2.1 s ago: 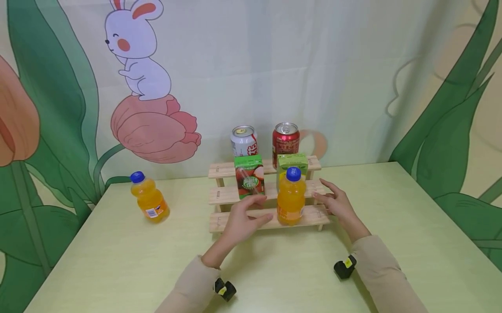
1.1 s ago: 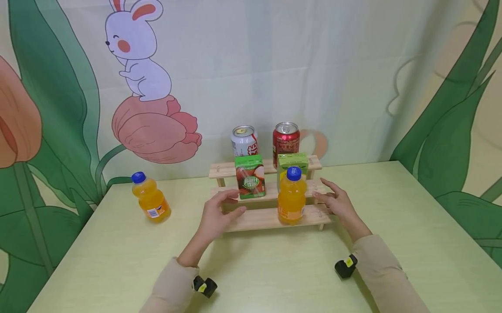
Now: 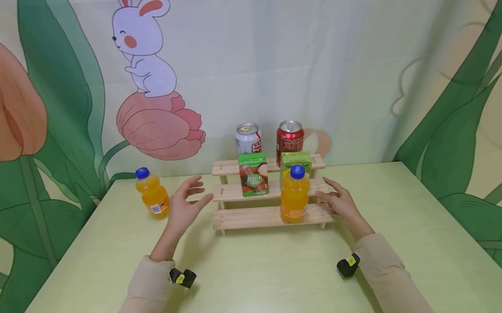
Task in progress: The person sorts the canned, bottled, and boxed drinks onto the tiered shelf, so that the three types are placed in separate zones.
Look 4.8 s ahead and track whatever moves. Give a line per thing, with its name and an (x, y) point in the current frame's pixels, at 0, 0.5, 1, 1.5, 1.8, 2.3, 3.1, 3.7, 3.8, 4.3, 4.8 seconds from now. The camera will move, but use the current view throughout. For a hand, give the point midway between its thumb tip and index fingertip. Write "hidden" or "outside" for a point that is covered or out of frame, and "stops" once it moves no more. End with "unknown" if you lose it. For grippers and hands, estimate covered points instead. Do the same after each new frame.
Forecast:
left hand: (211, 183) (199, 179) (183, 177) (173, 178) (167, 178) (157, 180) (152, 186) (155, 185) (154, 185) (159, 187) (158, 185)

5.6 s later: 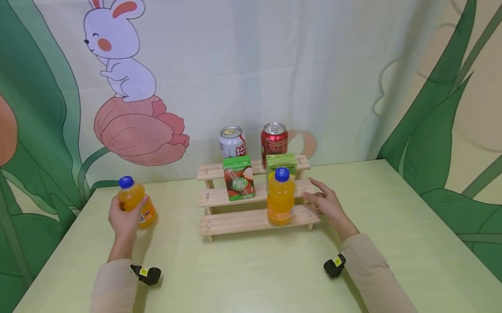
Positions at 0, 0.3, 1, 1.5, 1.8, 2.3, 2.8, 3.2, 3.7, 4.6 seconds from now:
orange juice bottle with blue cap: (137, 203) (137, 204) (138, 204) (140, 204) (142, 204) (150, 204) (159, 204) (163, 205) (167, 207) (179, 209)

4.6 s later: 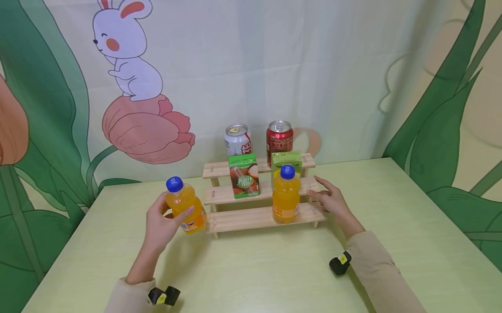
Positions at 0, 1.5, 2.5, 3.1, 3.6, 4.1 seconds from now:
orange juice bottle with blue cap: (186, 206) (206, 206) (219, 204) (229, 204) (237, 203) (242, 202)
left hand: (192, 195) (211, 196) (224, 194) (233, 194) (242, 193) (247, 192)

